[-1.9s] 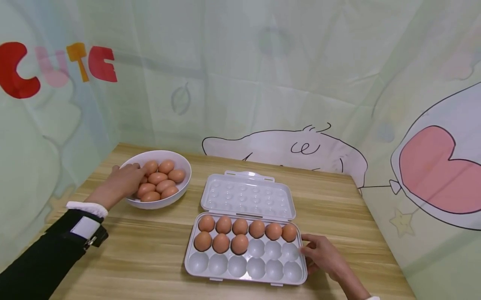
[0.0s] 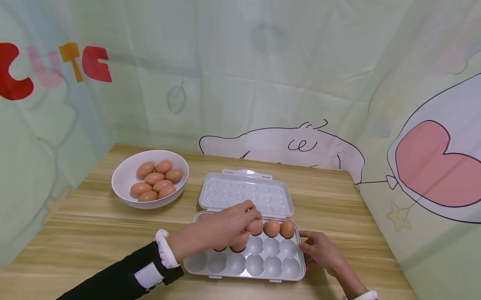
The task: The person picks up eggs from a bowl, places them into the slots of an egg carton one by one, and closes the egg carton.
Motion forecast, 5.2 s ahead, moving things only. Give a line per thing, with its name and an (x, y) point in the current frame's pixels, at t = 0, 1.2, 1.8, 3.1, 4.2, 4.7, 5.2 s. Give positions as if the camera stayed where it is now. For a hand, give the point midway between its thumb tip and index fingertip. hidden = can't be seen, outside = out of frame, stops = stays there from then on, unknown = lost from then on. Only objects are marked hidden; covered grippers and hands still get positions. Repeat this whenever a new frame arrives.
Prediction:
brown egg: (253, 225) hidden hidden (256, 245) stops
left hand: (245, 225) (252, 242) (249, 243) (249, 228) (186, 184) (167, 182) (169, 187)

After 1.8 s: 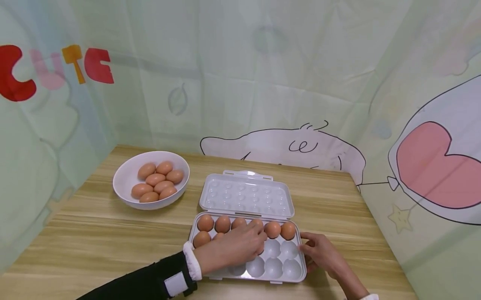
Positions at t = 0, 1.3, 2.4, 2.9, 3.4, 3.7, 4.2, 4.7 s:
brown egg: (163, 186) (163, 186) hidden hidden (165, 186) (166, 187) (170, 179) (202, 184)
left hand: (250, 244) (250, 229) (186, 185) (168, 183) (170, 188) (169, 189) (169, 178) (198, 183)

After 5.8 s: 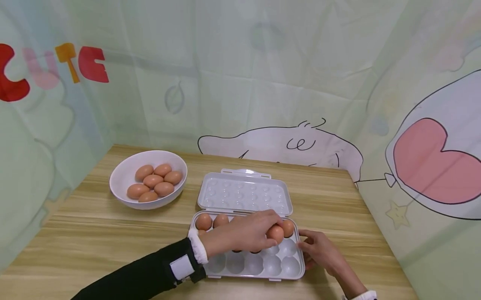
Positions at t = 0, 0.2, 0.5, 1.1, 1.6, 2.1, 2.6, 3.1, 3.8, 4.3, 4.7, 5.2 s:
brown egg: (275, 234) (275, 239) (273, 244) stops
left hand: (270, 232) (270, 237) (267, 241) (265, 243) (264, 244) (263, 242) (259, 230) (237, 209) (184, 185) (158, 183) (153, 193) (155, 184)

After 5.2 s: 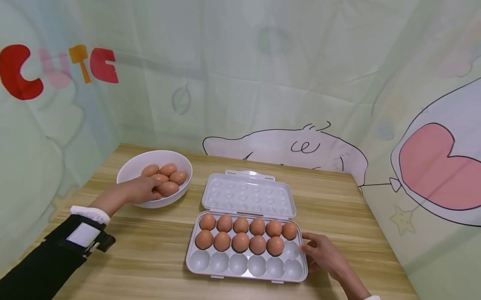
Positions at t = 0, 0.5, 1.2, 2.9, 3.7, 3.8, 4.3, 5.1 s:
brown egg: (153, 195) (155, 192) (203, 182) (295, 241) hidden hidden hidden (291, 247)
left hand: (160, 183) (156, 190) (201, 182) (288, 238) unknown

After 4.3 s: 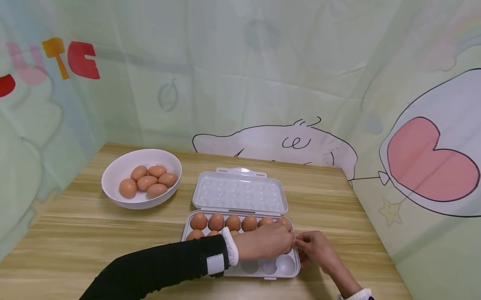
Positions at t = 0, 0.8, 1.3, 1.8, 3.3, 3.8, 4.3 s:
left hand: (277, 243) (262, 222) (205, 185) (167, 175) (127, 188) unknown

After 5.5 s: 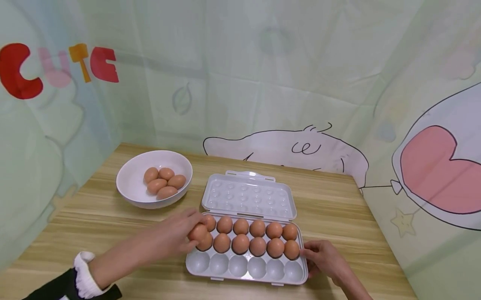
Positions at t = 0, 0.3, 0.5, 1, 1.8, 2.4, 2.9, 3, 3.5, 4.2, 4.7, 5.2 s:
brown egg: (198, 234) (199, 250) (199, 258) stops
left hand: (194, 232) (192, 252) (193, 257) (198, 254) (195, 258) (198, 262) (197, 257) (197, 253) (200, 224) (180, 193) (168, 180) (174, 175)

